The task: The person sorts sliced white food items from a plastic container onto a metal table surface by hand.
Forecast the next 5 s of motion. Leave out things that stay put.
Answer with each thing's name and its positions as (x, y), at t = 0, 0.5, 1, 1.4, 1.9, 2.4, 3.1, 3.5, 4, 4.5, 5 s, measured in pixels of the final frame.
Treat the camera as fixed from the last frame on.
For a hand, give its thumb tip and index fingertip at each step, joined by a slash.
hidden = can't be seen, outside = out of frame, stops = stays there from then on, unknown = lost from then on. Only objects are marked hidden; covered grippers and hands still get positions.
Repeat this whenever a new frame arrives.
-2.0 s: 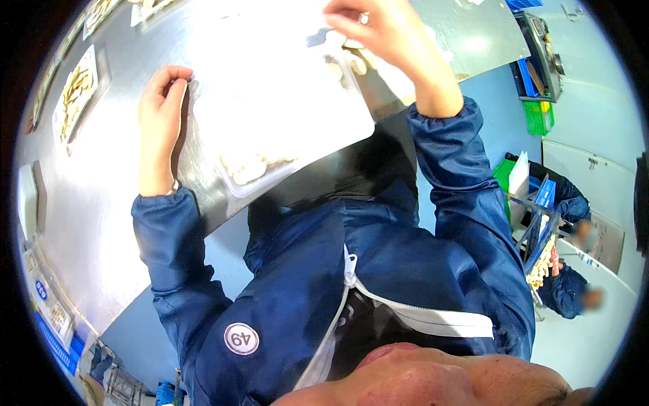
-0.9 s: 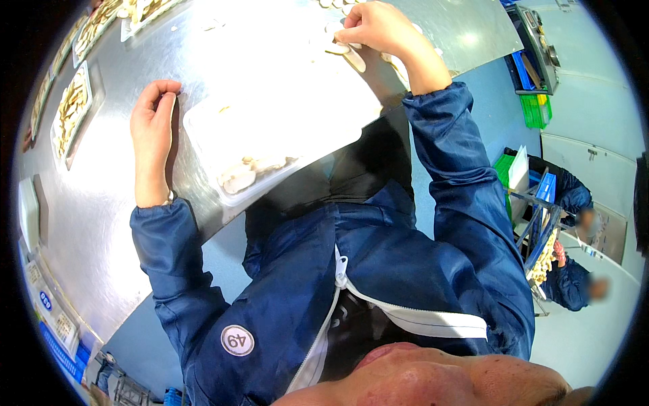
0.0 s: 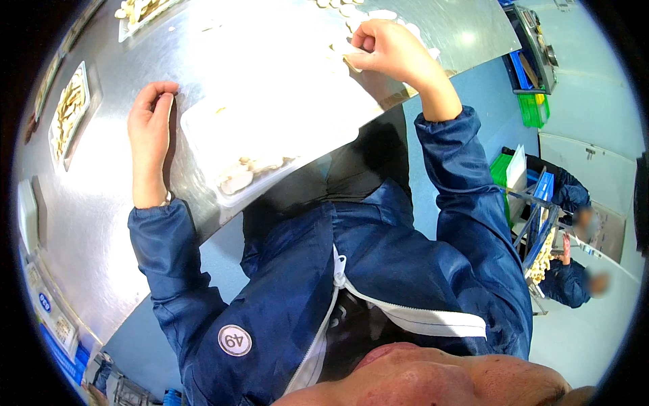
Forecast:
white oval food slice: (351, 51) (361, 54) (289, 83) (251, 97) hidden hidden hidden hidden hidden hidden hidden
white brown-edged food slice: hidden hidden hidden hidden hidden (339, 45) (330, 39) (327, 35) (327, 27) (344, 47) (349, 43)
right hand: (353, 58)/(359, 50) (358, 55)/(368, 45) (279, 95)/(279, 70) (249, 106)/(247, 89) (312, 52)/(313, 37) (334, 51)/(335, 36) (334, 31)/(334, 19) (327, 11)/(336, 19) (343, 35)/(349, 38) (357, 49)/(360, 44) (356, 54)/(364, 42)

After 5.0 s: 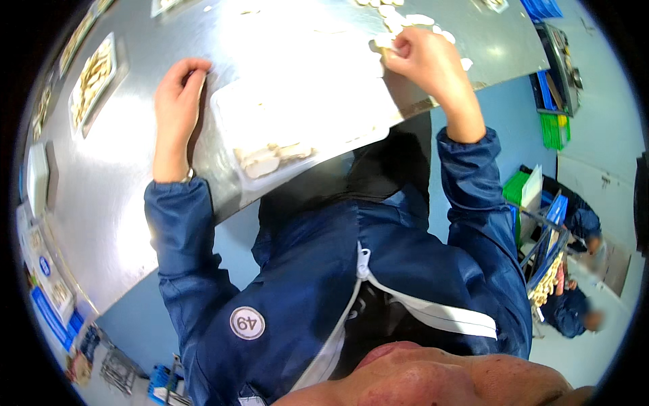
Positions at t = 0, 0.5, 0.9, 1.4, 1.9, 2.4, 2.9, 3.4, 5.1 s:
white brown-edged food slice: (385, 45) (294, 90) (287, 95) hidden hidden hidden hidden hidden hidden
long white food slice: (389, 54) (389, 54) (389, 54) (389, 54) (386, 51) (356, 82) hidden hidden hidden
right hand: (391, 56)/(399, 45) (293, 96)/(292, 82) (289, 96)/(285, 83) (399, 46)/(408, 45) (388, 58)/(395, 47) (340, 82)/(337, 61) (292, 104)/(293, 96) (397, 33)/(400, 29) (441, 48)/(449, 36)

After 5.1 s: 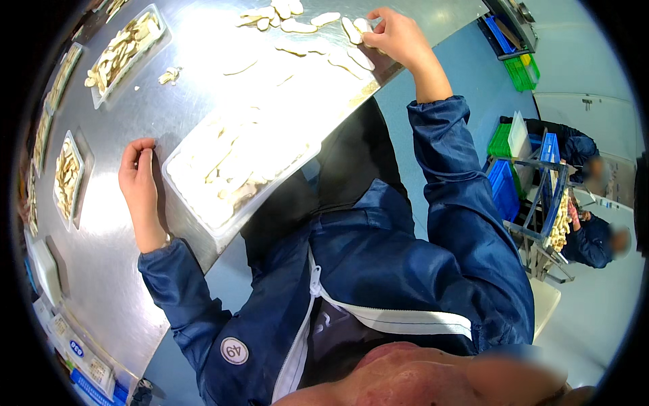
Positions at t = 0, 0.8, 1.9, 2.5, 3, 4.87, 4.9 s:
long white food slice: (360, 58) (360, 58) (345, 68) (237, 148) (225, 161) hidden hidden
narrow white food slice: (351, 30) (354, 34) (358, 33) (358, 33) (358, 33) (353, 59) (352, 60)
left hand: (146, 149)/(151, 142) (146, 148)/(150, 141) (148, 146)/(152, 139) (152, 138)/(157, 129) (155, 138)/(159, 131) (147, 145)/(151, 138) (147, 145)/(151, 138)
right hand: (365, 35)/(370, 20) (352, 30)/(357, 32) (355, 69)/(355, 58) (244, 141)/(233, 130) (232, 158)/(221, 147) (354, 63)/(349, 48) (353, 64)/(346, 49)

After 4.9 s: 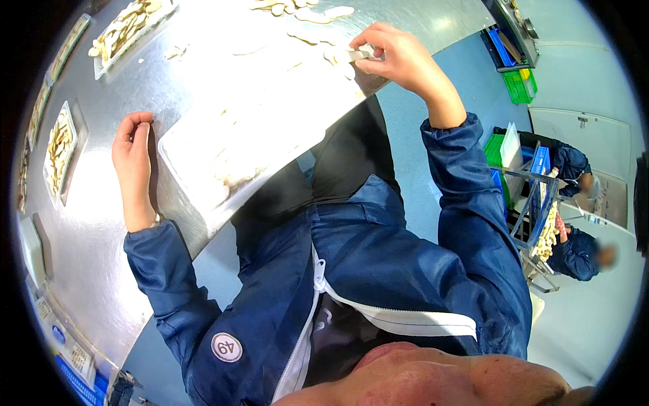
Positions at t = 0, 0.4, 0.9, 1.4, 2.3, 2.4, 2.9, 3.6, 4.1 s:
narrow white food slice: (362, 54) (360, 58) (237, 154) (222, 155) hidden hidden hidden hidden hidden
right hand: (360, 59)/(355, 44) (356, 60)/(355, 45) (248, 149)/(232, 136) (240, 152)/(237, 143) (335, 33)/(335, 26) (345, 39)/(341, 31) (349, 55)/(352, 43) (350, 41)/(355, 28) (348, 68)/(360, 64)

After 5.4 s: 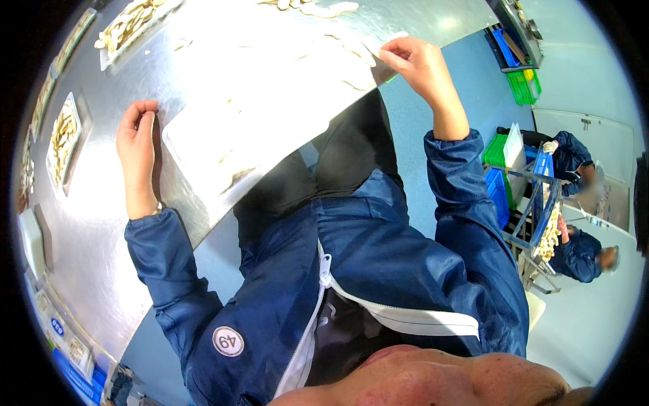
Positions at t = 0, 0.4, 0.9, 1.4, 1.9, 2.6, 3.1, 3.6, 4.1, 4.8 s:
broad white food slice: (356, 78) (356, 78) (356, 78) (356, 78) (357, 78) (358, 78) (347, 90) (257, 153) hidden hidden
long white food slice: (363, 55) (363, 53) (343, 78) (251, 147) hidden hidden hidden hidden hidden hidden
right hand: (380, 54)/(384, 50) (372, 62)/(380, 54) (332, 82)/(342, 66) (256, 144)/(262, 134) (305, 93)/(311, 76) (360, 85)/(366, 71) (325, 103)/(316, 79) (263, 158)/(253, 146) (294, 112)/(290, 96) (398, 43)/(401, 36)

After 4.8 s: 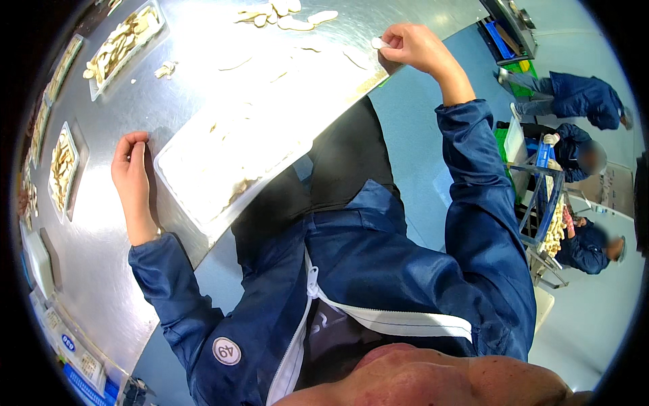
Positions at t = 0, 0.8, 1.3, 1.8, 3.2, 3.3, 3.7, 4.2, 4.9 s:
small round white food slice: (378, 43) (211, 110) (205, 119) hidden hidden hidden hidden hidden hidden
white oval food slice: hidden hidden hidden (280, 69) (305, 50) (312, 51) (300, 49) (225, 115) hidden
right hand: (384, 48)/(387, 39) (232, 110)/(240, 92) (230, 116)/(235, 103) (264, 19)/(266, 13) (318, 47)/(321, 36) (319, 52)/(319, 37) (313, 51)/(315, 36) (234, 113)/(226, 104) (306, 59)/(324, 54)

